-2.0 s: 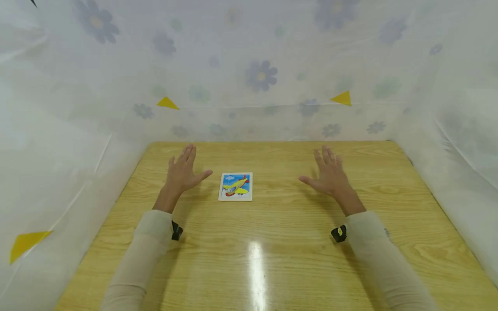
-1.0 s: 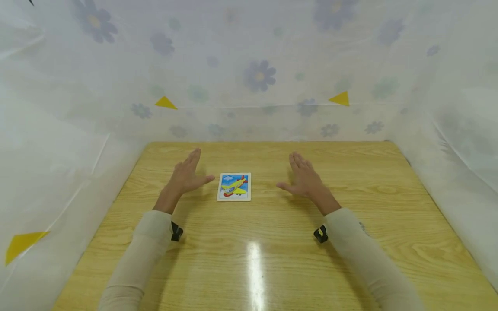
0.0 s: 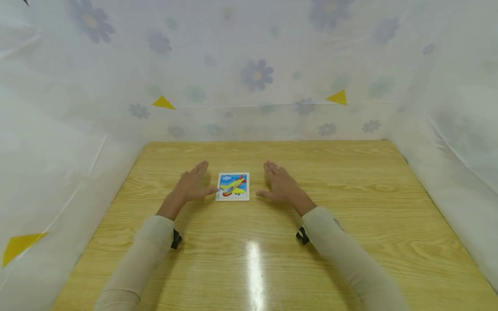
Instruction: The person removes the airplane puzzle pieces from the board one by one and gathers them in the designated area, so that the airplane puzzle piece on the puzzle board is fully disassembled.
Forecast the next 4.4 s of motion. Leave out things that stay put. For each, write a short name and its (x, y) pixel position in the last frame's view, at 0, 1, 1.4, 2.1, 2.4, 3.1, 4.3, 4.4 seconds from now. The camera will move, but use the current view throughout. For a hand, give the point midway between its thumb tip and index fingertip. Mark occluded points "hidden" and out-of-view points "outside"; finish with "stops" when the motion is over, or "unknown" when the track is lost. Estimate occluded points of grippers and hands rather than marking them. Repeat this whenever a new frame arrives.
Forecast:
white airplane puzzle board: (233, 187) (233, 187) (233, 187) (236, 187) (239, 189) (246, 192) (259, 198) (259, 200)
left hand: (214, 175) (222, 186) (224, 189) (227, 192) (230, 194) (238, 198) (249, 207) (250, 206)

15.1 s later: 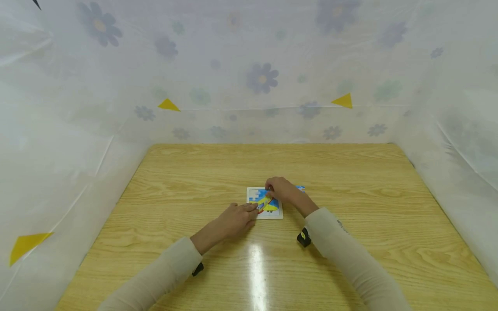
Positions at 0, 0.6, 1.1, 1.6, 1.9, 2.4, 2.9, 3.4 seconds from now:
blue sky puzzle piece: (263, 193) (263, 193) (263, 193) (263, 192) (264, 193) (267, 192) (275, 190) (286, 187)
right hand: (268, 193) (268, 195) (268, 194) (269, 189) (269, 189) (272, 188) (281, 185) (292, 183)

